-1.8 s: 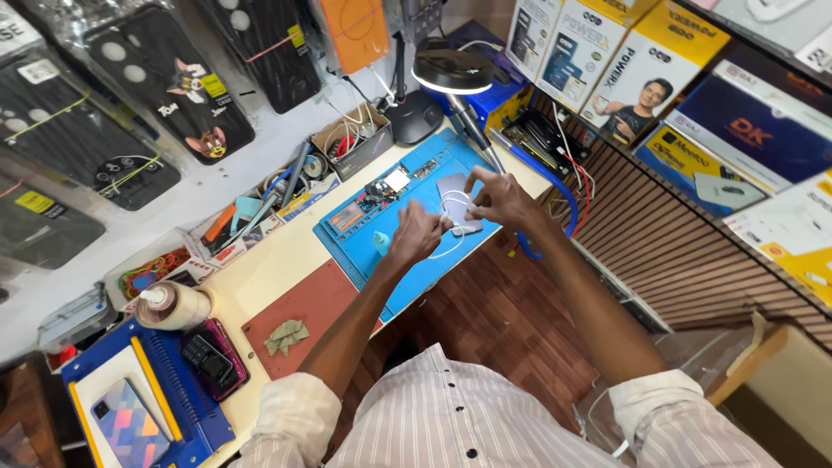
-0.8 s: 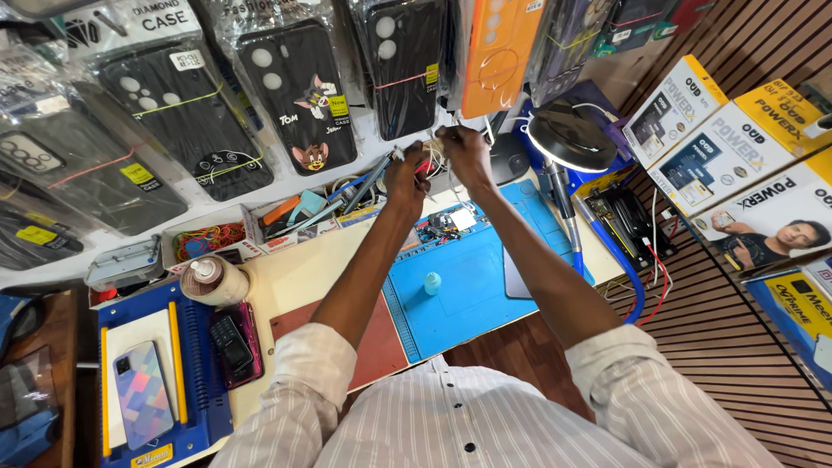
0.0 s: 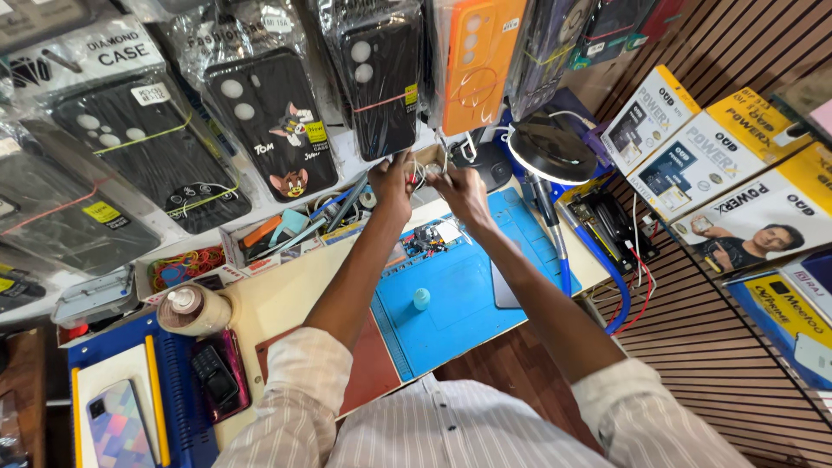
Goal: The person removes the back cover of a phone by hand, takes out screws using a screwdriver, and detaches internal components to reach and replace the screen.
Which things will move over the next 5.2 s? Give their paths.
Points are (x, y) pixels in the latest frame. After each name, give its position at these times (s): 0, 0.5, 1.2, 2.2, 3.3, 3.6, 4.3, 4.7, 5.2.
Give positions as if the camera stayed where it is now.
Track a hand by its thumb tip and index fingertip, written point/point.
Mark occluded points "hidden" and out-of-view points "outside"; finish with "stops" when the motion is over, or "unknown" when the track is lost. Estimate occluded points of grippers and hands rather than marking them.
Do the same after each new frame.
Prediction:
white charging cable: (424, 174) (425, 177) (421, 184) (424, 187) (430, 170) (446, 183) (478, 262) (478, 266) (478, 248)
grey smartphone: (507, 278) (507, 278) (507, 278) (507, 278) (507, 278) (507, 278) (531, 258) (529, 249) (530, 234)
left hand: (409, 137)/(404, 151) (431, 174)/(432, 183) (412, 153)/(412, 158) (397, 161)/(408, 168) (443, 196)/(443, 195) (498, 230)/(491, 239) (545, 255)/(523, 220) (550, 277)/(500, 214) (560, 233)/(535, 239)
right hand: (426, 172)/(431, 186) (449, 179)/(456, 152) (429, 165)/(429, 158) (425, 142)/(424, 138) (426, 102)/(423, 104) (507, 140)/(507, 130) (546, 280)/(540, 279) (558, 298)/(555, 291) (541, 270)/(541, 267)

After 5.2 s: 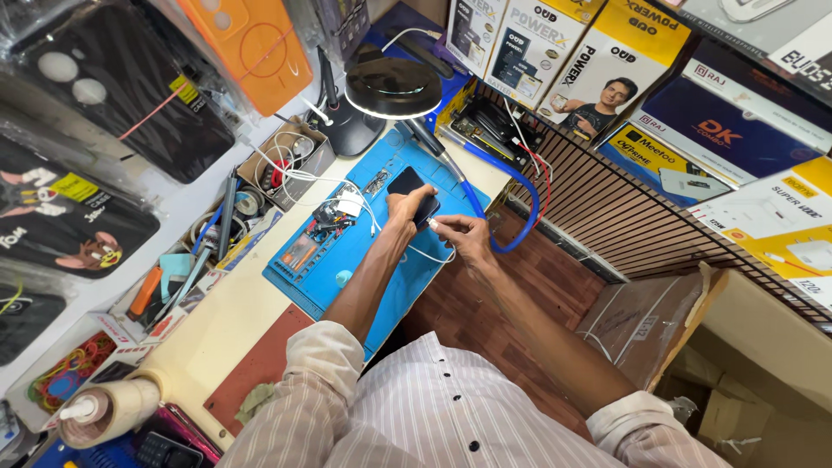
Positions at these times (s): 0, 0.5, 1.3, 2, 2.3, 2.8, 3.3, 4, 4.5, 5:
white charging cable: (374, 226) (379, 240) (370, 245) (359, 250) (364, 247) (357, 207) (358, 204) (358, 245) (295, 198) (247, 197)
grey smartphone: (413, 196) (401, 195) (409, 191) (430, 202) (431, 202) (422, 214) (424, 210) (433, 182) (411, 170) (320, 162)
left hand: (438, 185)/(423, 195) (428, 190)/(368, 193) (438, 197)/(378, 175) (405, 190)/(418, 185) (408, 191)/(417, 183) (428, 171)/(418, 156) (398, 155)/(409, 150) (395, 178)/(423, 178) (390, 202)/(380, 213) (260, 222)/(258, 222)
right hand: (433, 224)/(434, 220) (429, 226)/(434, 222) (442, 213)/(425, 192) (461, 188)/(424, 188) (462, 187)/(427, 188) (451, 194)/(414, 200) (451, 192)/(413, 199) (440, 178)/(425, 170) (412, 160)/(403, 161) (312, 160)/(317, 160)

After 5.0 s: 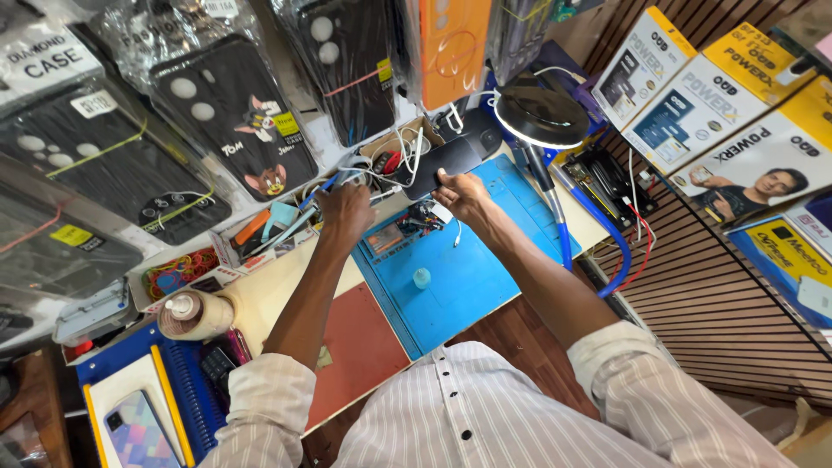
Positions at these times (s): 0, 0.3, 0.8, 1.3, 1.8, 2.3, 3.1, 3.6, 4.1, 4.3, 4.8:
thin white cable: (458, 226) (458, 226) (458, 226) (458, 226) (462, 218) (426, 143) (444, 196) (428, 197) stops
grey smartphone: (439, 166) (418, 148) (407, 148) stops
smartphone with multicoloured patterned back: (139, 433) (139, 433) (139, 433) (139, 433) (139, 433) (139, 433) (139, 433) (139, 433) (139, 433) (167, 431) (174, 435)
left hand: (364, 202)/(362, 201) (353, 184)/(352, 182) (404, 206)/(403, 206) (435, 185)/(436, 187) (411, 200)/(417, 205) (384, 171)/(390, 161) (410, 205)/(402, 194) (378, 297)/(368, 285) (221, 365)/(203, 354) (183, 392)/(155, 378) (207, 386)/(170, 365)
right hand: (432, 162)/(435, 163) (410, 154)/(410, 149) (427, 152)/(424, 153) (460, 195)/(462, 190) (462, 233)/(468, 219) (427, 140)/(431, 133) (455, 187)/(459, 161) (404, 267)/(387, 252) (253, 389)/(243, 376) (200, 437)/(222, 411) outside/(200, 423)

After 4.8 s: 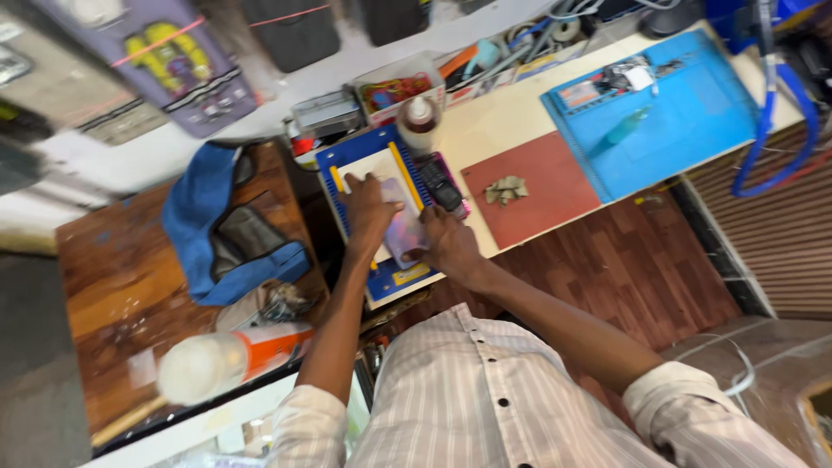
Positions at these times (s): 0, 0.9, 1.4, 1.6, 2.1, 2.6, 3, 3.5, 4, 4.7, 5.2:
smartphone with multicoloured patterned back: (403, 224) (539, 187) (535, 196) (549, 197) (606, 195) (652, 189) (639, 156) (629, 151) (628, 156) stops
left hand: (400, 206)/(371, 181) (522, 216)/(512, 188) (526, 199)/(512, 181) (534, 199)/(524, 183) (574, 176)/(574, 186) (627, 199)/(620, 184) (628, 172)/(618, 147) (631, 179)/(616, 148) (616, 167)/(605, 131) (579, 138)/(582, 129) (579, 135)/(582, 139)
right hand: (405, 258)/(423, 219) (534, 180)/(535, 171) (536, 200)/(537, 187) (550, 204)/(551, 193) (608, 202)/(604, 186) (660, 206)/(659, 180) (661, 182)/(662, 169) (656, 255)/(647, 252) (639, 205)/(644, 192) (599, 186)/(627, 157) (599, 184)/(630, 150)

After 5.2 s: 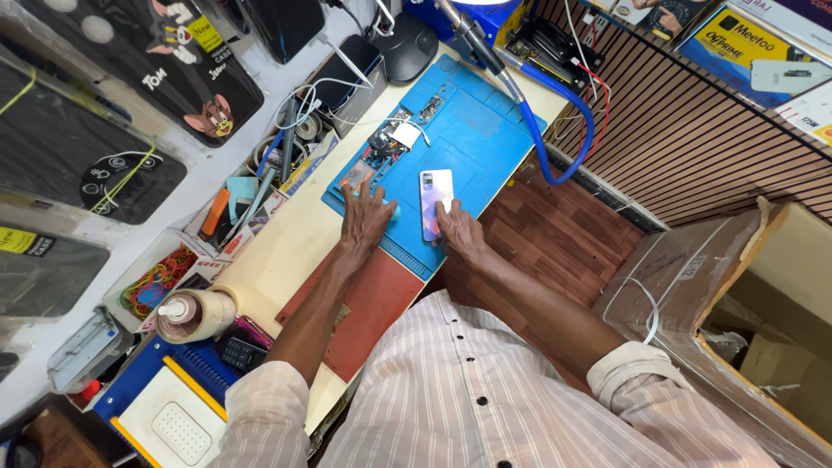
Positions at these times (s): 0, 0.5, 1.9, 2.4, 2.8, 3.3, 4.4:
dark plastic armchair: outside outside outside outside outside outside (596, 415)
left hand: (384, 207)/(389, 207) (393, 204)/(393, 211) (236, 453)/(183, 447) (205, 448)/(190, 431) (231, 431)/(204, 397) (522, 428)/(519, 403) (515, 269)/(511, 262)
right hand: (429, 240)/(438, 197) (440, 217)/(437, 191) (307, 439)/(265, 430) (247, 437)/(226, 382) (281, 410)/(272, 370) (550, 437)/(560, 429) (582, 386)/(570, 349)

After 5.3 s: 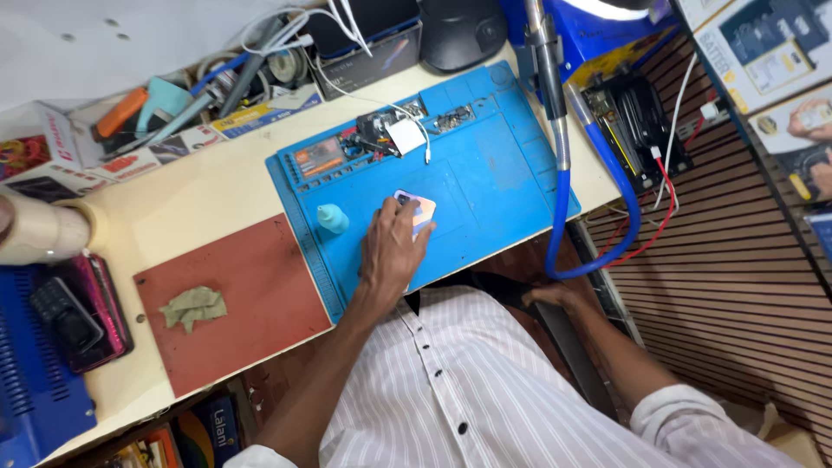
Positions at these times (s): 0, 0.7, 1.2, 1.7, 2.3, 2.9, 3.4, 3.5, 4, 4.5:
dark plastic armchair: (553, 344) (510, 331) stops
left hand: (431, 227)/(416, 205) (427, 248)/(393, 196) (413, 246)/(393, 206) (405, 238)/(392, 208) (411, 240)/(390, 201) (424, 243)/(389, 195) (424, 242)/(386, 186) (428, 243)/(388, 186) (426, 213)/(389, 152) (414, 187)/(400, 160)
right hand: (514, 304)/(518, 293) (452, 205)/(469, 223) (437, 180)/(449, 190) (435, 180)/(449, 190) (434, 177)/(447, 189) (438, 172)/(448, 187) (423, 169)/(439, 176) (416, 173)/(429, 175) (412, 161)/(430, 169) (404, 150)/(419, 162)

